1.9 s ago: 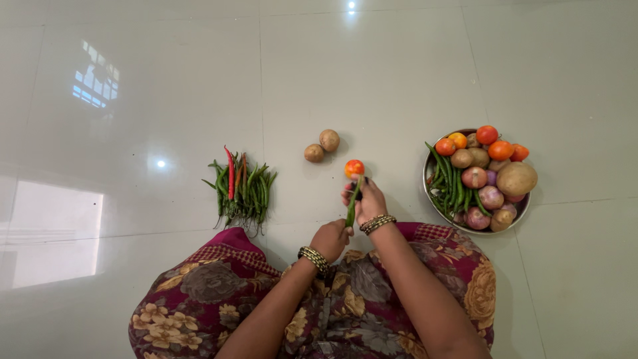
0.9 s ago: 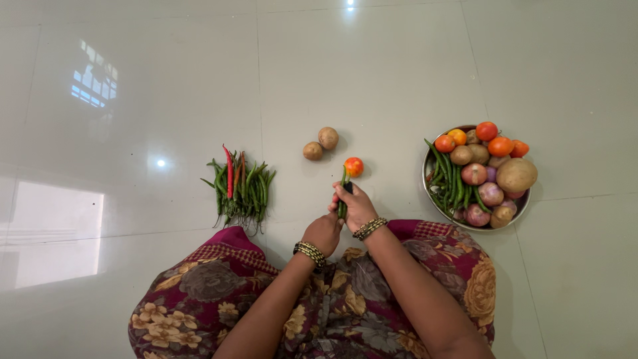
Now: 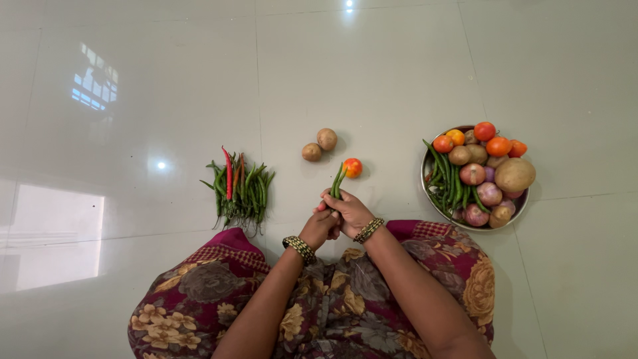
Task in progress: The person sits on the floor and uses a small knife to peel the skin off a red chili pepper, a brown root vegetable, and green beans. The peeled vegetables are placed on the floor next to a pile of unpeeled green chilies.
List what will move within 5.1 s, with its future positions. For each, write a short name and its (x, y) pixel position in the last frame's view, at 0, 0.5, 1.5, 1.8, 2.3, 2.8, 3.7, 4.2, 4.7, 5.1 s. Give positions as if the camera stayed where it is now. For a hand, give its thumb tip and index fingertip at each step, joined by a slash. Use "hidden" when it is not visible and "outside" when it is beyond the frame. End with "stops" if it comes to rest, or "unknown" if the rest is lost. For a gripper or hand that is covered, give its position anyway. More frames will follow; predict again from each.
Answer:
pair of green chilies: (337, 185) (346, 194) (331, 183) (336, 184) (343, 191) (348, 198) (336, 186) (346, 194) (338, 189) (328, 182)
small black scrubbing pad: (336, 196) (346, 186) (331, 198) (335, 196) (345, 188) (356, 184) (340, 189) (352, 180) (351, 183) (332, 196)
left hand: (335, 212)/(338, 224) (341, 218)/(337, 227) (330, 214)/(330, 215) (332, 214)/(331, 216) (340, 217)/(335, 221) (344, 220)/(336, 226) (336, 213)/(333, 216) (342, 219)/(335, 223) (336, 212)/(331, 223) (328, 210)/(329, 210)
right hand: (328, 194)/(325, 196) (340, 182)/(337, 183) (328, 197)/(323, 195) (331, 195)/(327, 191) (340, 185)/(337, 179) (364, 171)/(356, 170) (332, 190)/(329, 183) (344, 178)/(341, 175) (359, 171)/(347, 170) (325, 197)/(321, 192)

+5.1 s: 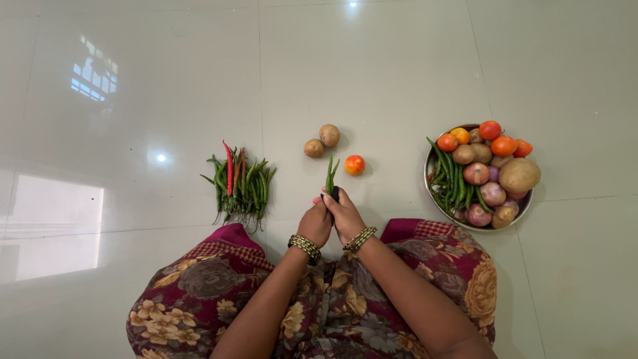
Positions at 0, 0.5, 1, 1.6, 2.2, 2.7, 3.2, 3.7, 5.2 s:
pair of green chilies: (330, 179) (339, 183) (349, 196) (326, 180) (347, 194) (329, 182) (337, 184) (352, 197) (342, 188)
small black scrubbing pad: (334, 193) (343, 185) (356, 177) (332, 194) (352, 181) (341, 194) (343, 191) (358, 184) (345, 186)
left hand: (329, 208)/(330, 208) (339, 211)/(335, 215) (347, 219)/(339, 224) (329, 204)/(329, 206) (345, 219)/(337, 223) (332, 205)/(331, 214) (339, 211)/(338, 213) (349, 221)/(341, 225) (339, 213)/(332, 217)
right hand: (326, 195)/(323, 189) (336, 185)/(331, 180) (353, 173)/(346, 171) (324, 194)/(320, 191) (347, 179)/(342, 175) (348, 177)/(337, 178) (342, 185)/(333, 189) (360, 172)/(355, 174) (336, 182)/(336, 185)

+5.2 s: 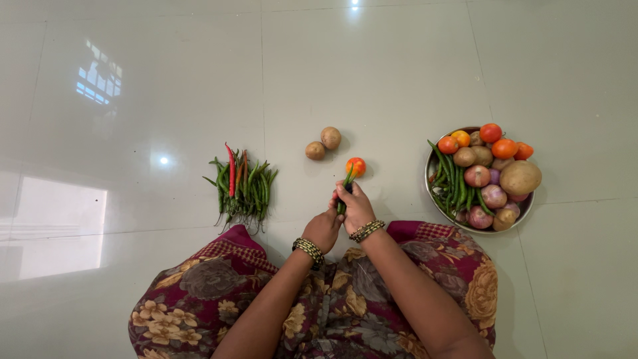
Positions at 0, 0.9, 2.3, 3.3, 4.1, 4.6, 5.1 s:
pair of green chilies: (345, 190) (334, 186) (241, 167) hidden hidden hidden hidden
pair of green chilies: hidden hidden hidden hidden hidden (486, 174) (370, 174)
small black scrubbing pad: (348, 188) (339, 191) (368, 187) (490, 175) (491, 181) (491, 186) (378, 193)
left hand: (341, 216)/(335, 220) (335, 210)/(334, 215) (249, 187)/(242, 191) (302, 211)/(291, 201) (308, 229)/(298, 223) (312, 233)/(303, 226) (338, 213)/(338, 206)
right hand: (339, 184)/(339, 187) (331, 187)/(327, 186) (371, 176)/(367, 174) (480, 174)/(489, 166) (451, 184)/(462, 185) (479, 180)/(483, 173) (366, 188)/(364, 187)

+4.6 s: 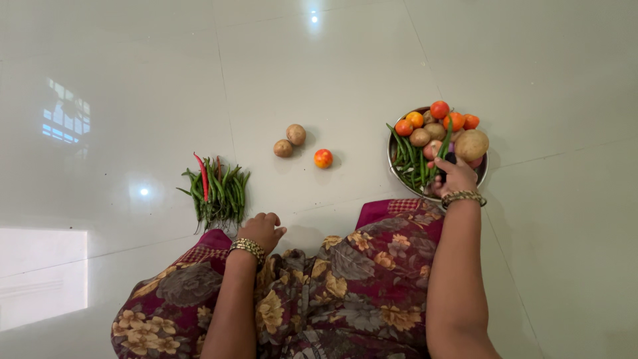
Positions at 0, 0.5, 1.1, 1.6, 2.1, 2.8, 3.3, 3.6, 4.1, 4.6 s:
pair of green chilies: (442, 153) (330, 164) (302, 179) (295, 182) (308, 180) (304, 180) (323, 189) (328, 194) (308, 178) (324, 191)
small black scrubbing pad: (448, 163) (339, 181) (320, 192) (315, 195) (314, 192) (309, 198) (325, 179) (335, 171) (313, 190) (328, 175)
left hand: (285, 229)/(276, 224) (307, 207)/(307, 200) (299, 200)/(307, 201) (299, 199)/(306, 204) (309, 206)/(317, 213) (305, 210)/(307, 212) (321, 216)/(316, 220) (325, 219)/(319, 223) (314, 206)/(318, 219) (325, 213)/(321, 222)
right hand: (436, 159)/(439, 152) (327, 178)/(326, 178) (308, 199)/(313, 190) (304, 197)/(307, 193) (308, 194)/(306, 188) (303, 199)/(299, 198) (317, 179)/(314, 175) (334, 161)/(328, 164) (302, 191)/(299, 191) (319, 173)/(318, 173)

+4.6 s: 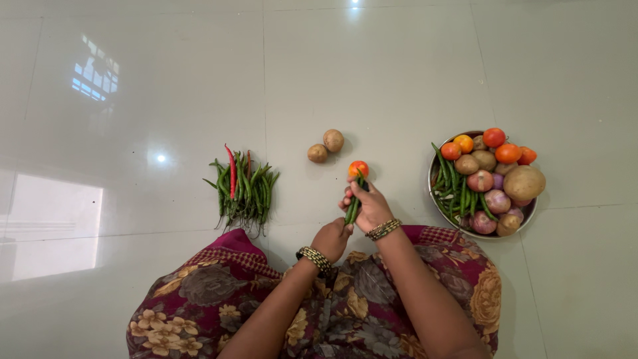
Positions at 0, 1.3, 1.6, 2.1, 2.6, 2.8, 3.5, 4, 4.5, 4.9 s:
pair of green chilies: (354, 201) (343, 188) (351, 196) (356, 204) (338, 186) (344, 187) (354, 197) (340, 182) (351, 190) (356, 203)
small black scrubbing pad: (362, 185) (346, 199) (356, 189) (367, 184) (339, 202) (346, 196) (366, 185) (344, 196) (358, 185) (370, 179)
left hand: (351, 224)/(346, 231) (339, 222)/(335, 221) (348, 225)/(338, 227) (350, 229)/(340, 233) (332, 223)/(325, 217) (337, 223)/(332, 220) (348, 222)/(339, 229) (338, 209)/(339, 222) (344, 214)/(343, 226) (350, 223)/(344, 235)
right hand: (353, 182)/(350, 181) (338, 196)/(336, 188) (348, 189)/(346, 180) (366, 174)/(360, 172) (330, 201)/(327, 194) (336, 195)/(334, 188) (381, 167)/(361, 173) (333, 192)/(328, 199) (347, 181)/(343, 184) (364, 171)/(359, 173)

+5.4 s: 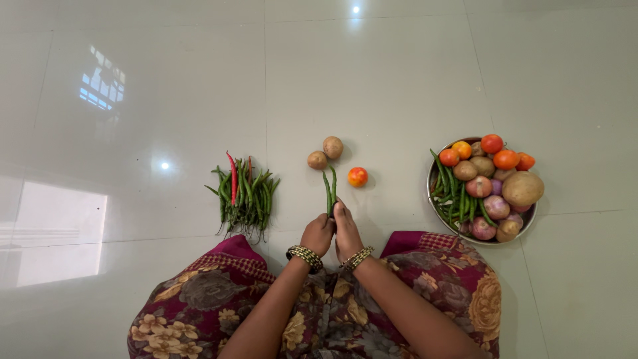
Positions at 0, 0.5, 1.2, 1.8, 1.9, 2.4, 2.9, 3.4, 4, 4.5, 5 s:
pair of green chilies: (330, 191) (340, 194) (356, 210) (346, 200) (341, 196) (341, 192) (352, 204) (340, 196) (343, 195) (349, 198) (360, 211)
small black scrubbing pad: (336, 206) (344, 208) (365, 193) (358, 199) (348, 207) (346, 204) (362, 194) (355, 200) (344, 208) (352, 201) (370, 187)
left hand: (333, 217)/(333, 223) (336, 229)/(332, 227) (351, 234)/(341, 239) (342, 224)/(334, 233) (340, 220)/(332, 228) (338, 223)/(332, 225) (348, 230)/(338, 234) (338, 221)/(332, 231) (335, 233)/(330, 224) (340, 231)/(336, 226) (353, 235)/(343, 239)
right hand: (340, 203)/(331, 198) (336, 205)/(333, 196) (358, 189)/(356, 183) (372, 182)/(357, 185) (359, 187)/(345, 193) (335, 202)/(332, 199) (352, 190)/(348, 187) (368, 182)/(349, 186) (334, 207)/(333, 199) (343, 199)/(342, 189) (368, 181)/(363, 177)

